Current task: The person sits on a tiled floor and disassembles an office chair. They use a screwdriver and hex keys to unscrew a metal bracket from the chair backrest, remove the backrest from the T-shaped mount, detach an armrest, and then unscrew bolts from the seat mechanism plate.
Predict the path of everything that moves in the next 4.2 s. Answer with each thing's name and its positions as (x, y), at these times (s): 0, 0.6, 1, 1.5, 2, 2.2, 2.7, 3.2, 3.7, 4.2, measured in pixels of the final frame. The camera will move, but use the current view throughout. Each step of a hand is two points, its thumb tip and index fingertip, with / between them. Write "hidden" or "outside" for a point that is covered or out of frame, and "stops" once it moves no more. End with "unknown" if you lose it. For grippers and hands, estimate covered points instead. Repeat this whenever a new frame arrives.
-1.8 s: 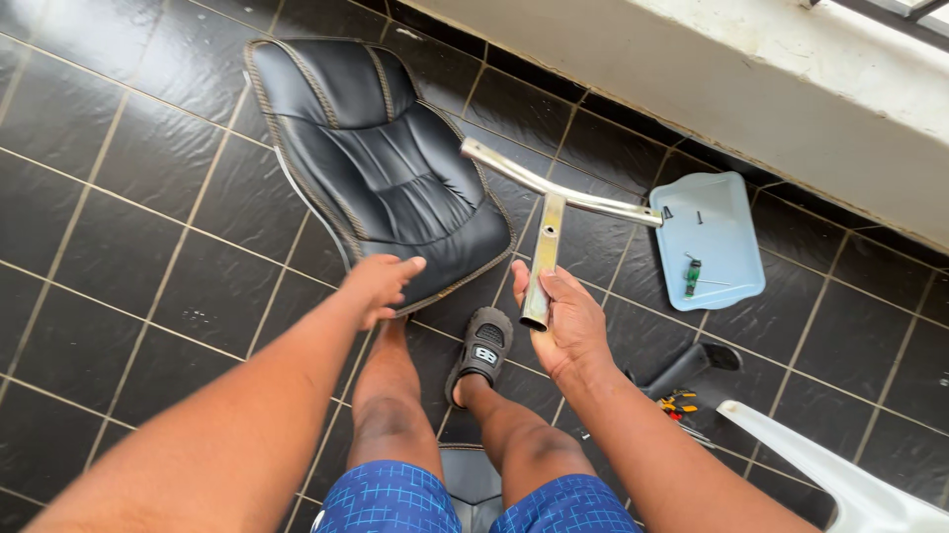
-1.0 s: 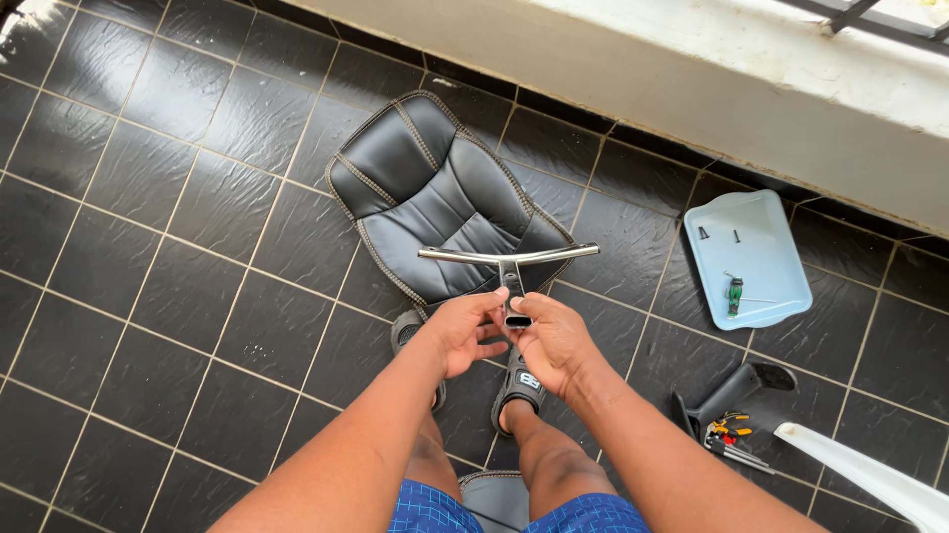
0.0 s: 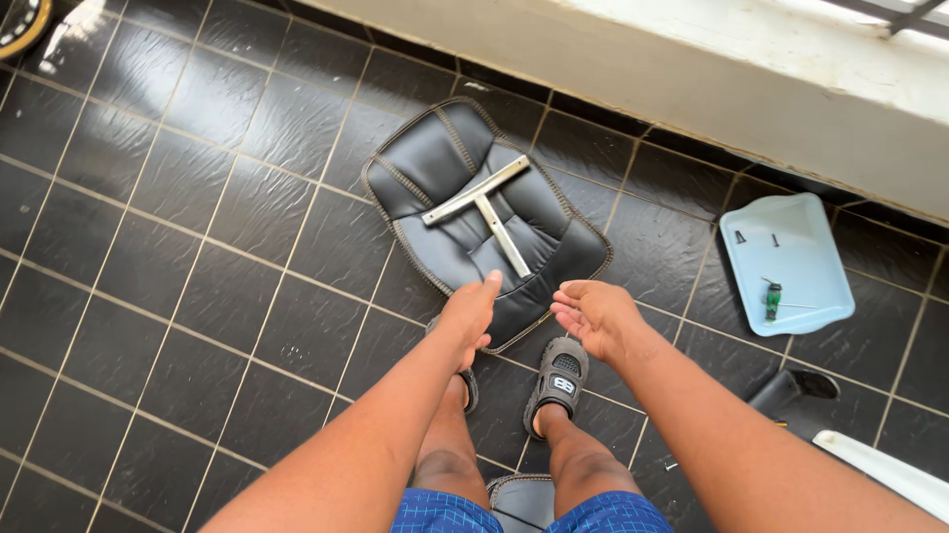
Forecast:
left hand: (497, 279)/(497, 296) (547, 275)/(534, 290) (631, 273)/(629, 322) (581, 342)/(628, 370) outside outside outside outside outside outside
right hand: (568, 288)/(563, 291) (600, 284)/(592, 286) (616, 293)/(602, 289) (636, 363)/(560, 342) outside outside outside outside outside outside

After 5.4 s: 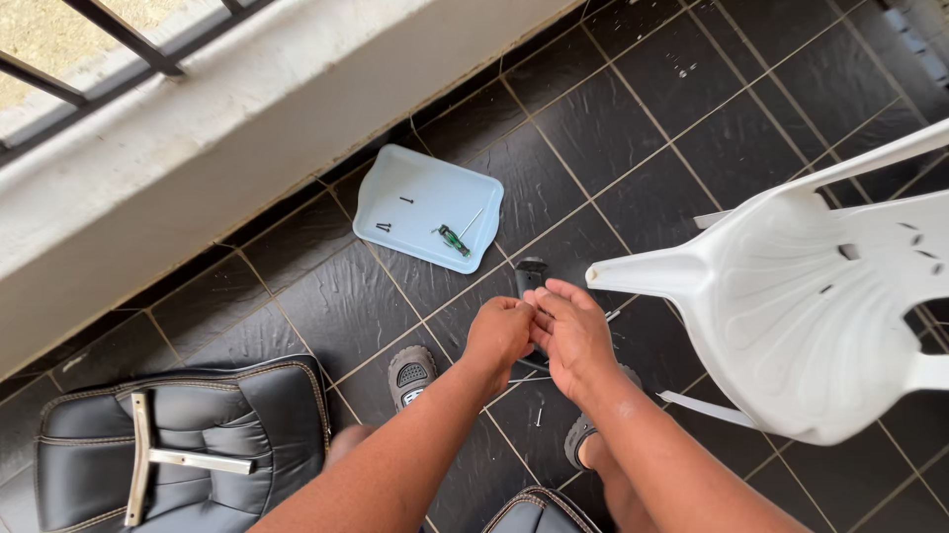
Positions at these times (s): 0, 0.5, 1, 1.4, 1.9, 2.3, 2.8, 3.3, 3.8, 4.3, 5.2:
black plastic armrest: (531, 277) (531, 277) (516, 317) (504, 304) (406, 340) (312, 389) (143, 433) stops
left hand: (529, 299)/(533, 312) (534, 238)/(544, 253) (516, 248)/(519, 253) (508, 315)/(507, 311) (403, 404)/(390, 388) (278, 491)/(272, 482) outside outside outside outside/(281, 512) outside/(495, 525)
right hand: (543, 293)/(546, 282) (554, 246)/(548, 244) (555, 239)/(551, 247) (514, 263)/(516, 268) (387, 373)/(384, 359) (261, 473)/(259, 464) outside outside outside outside outside

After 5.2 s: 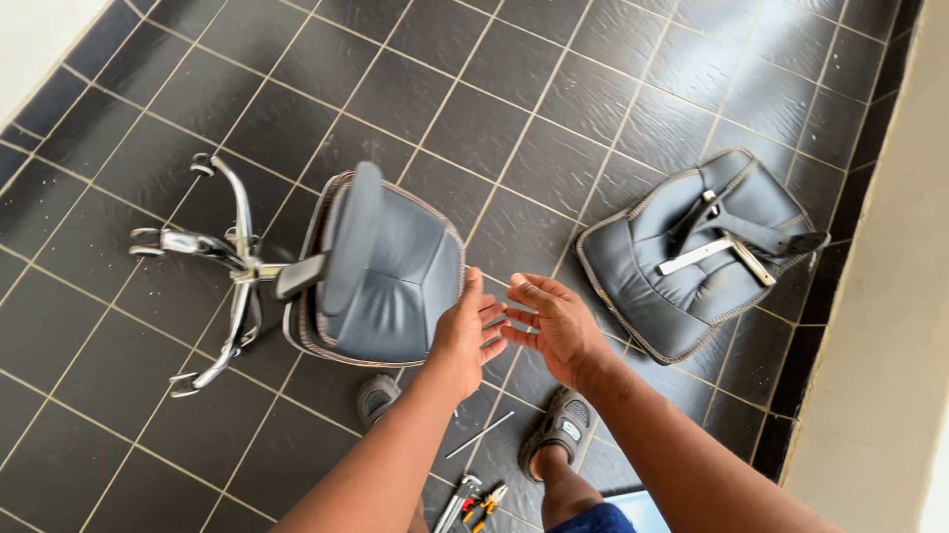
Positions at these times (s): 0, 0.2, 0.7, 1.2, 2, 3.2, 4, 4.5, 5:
office chair seat with chrome wheeled base: (341, 269) (341, 269) (341, 269) (387, 268) (364, 226) (452, 200) (440, 174) (433, 180) (448, 192)
left hand: (473, 271)/(499, 298) (437, 269)/(473, 295) (343, 252)/(389, 275) (308, 258)/(335, 280) (183, 160)/(217, 176) (379, 103)/(378, 113) (478, 141)/(473, 131) (483, 184)/(475, 180) (452, 232)/(451, 213)
right hand: (521, 277)/(515, 279) (468, 283)/(466, 285) (393, 267)/(406, 267) (367, 227)/(406, 213) (383, 213)/(434, 182) (475, 223)/(496, 231) (451, 192)/(464, 207) (460, 206)/(476, 217) (483, 242)/(486, 246)

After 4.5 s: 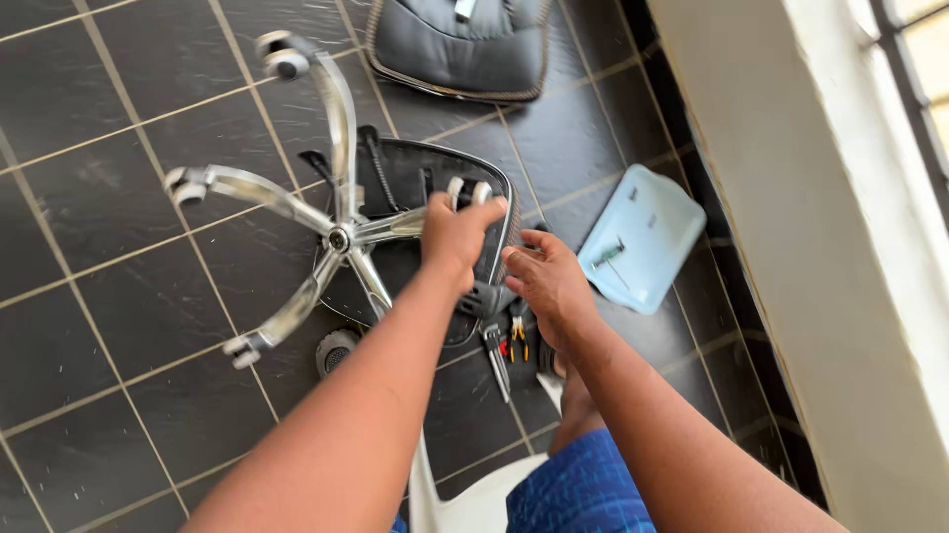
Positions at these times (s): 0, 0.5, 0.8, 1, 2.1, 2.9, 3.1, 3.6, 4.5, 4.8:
office chair seat with chrome wheeled base: (393, 230) (470, 242) (469, 216) (469, 202) (422, 130) (419, 132) (439, 140) (444, 172) (436, 155) (422, 151)
left hand: (503, 200)/(471, 197) (538, 292)/(503, 269) (552, 279)/(499, 255) (554, 275)/(486, 234) (444, 220)/(409, 230) (467, 156)/(411, 152) (441, 78)/(442, 34) (501, 124)/(486, 113) (329, 187)/(322, 180) (433, 252)/(415, 278)
right hand: (508, 253)/(518, 237) (569, 260)/(557, 251) (550, 254)/(539, 247) (538, 254)/(523, 248) (532, 162)/(529, 155) (560, 77)/(528, 72) (563, 62)/(524, 77) (501, 151)/(498, 129) (525, 189)/(534, 193) (495, 220)/(506, 229)

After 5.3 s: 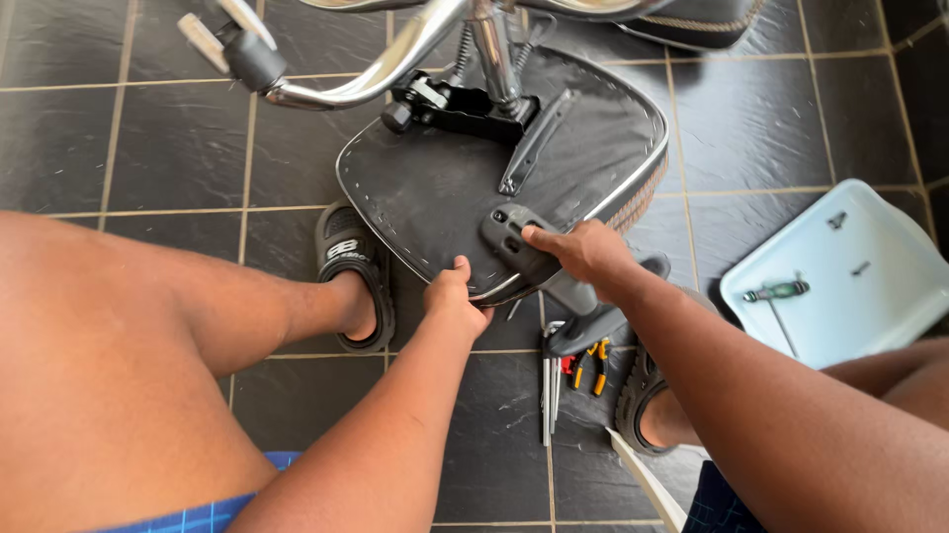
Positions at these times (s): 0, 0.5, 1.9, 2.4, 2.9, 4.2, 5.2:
left hand: (456, 255)/(460, 268) (468, 208)/(451, 190) (511, 169)/(513, 142) (513, 158)/(499, 159) (505, 164)/(495, 166) (502, 173)/(490, 188) (499, 167)/(489, 185)
right hand: (526, 236)/(566, 268) (590, 92)/(573, 100) (539, 158)/(604, 98) (509, 134)/(554, 93) (517, 126)/(560, 89) (529, 175)/(527, 144) (529, 173)/(531, 144)

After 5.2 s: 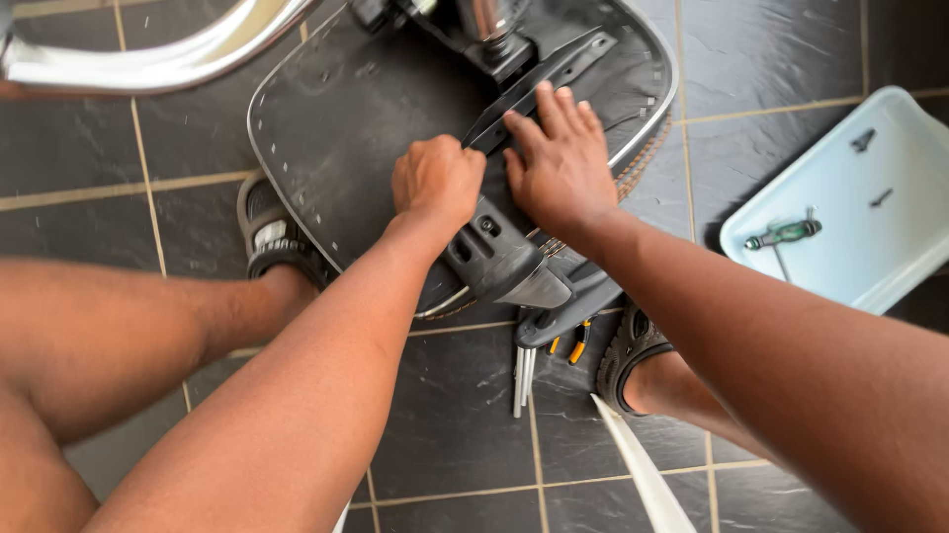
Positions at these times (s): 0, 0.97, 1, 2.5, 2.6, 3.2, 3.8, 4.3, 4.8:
silver hex key: (781, 264) (819, 245) (819, 245) (722, 173) (649, 214) (419, 406) hidden hidden outside
left hand: (471, 145)/(460, 168) (767, 229)/(746, 227) (774, 228)/(750, 228) (638, 162)/(629, 146) (582, 174)/(578, 161) (544, 208)/(532, 218) (490, 152)/(520, 145) (523, 349)/(536, 325) (525, 337)/(532, 303)
right hand: (511, 153)/(513, 111) (763, 247)/(773, 243) (763, 249)/(775, 244) (665, 212)/(658, 186) (631, 235)/(629, 207) (522, 315)/(541, 288) (438, 314)/(496, 245) (475, 374)/(485, 328) (511, 366)/(513, 345)

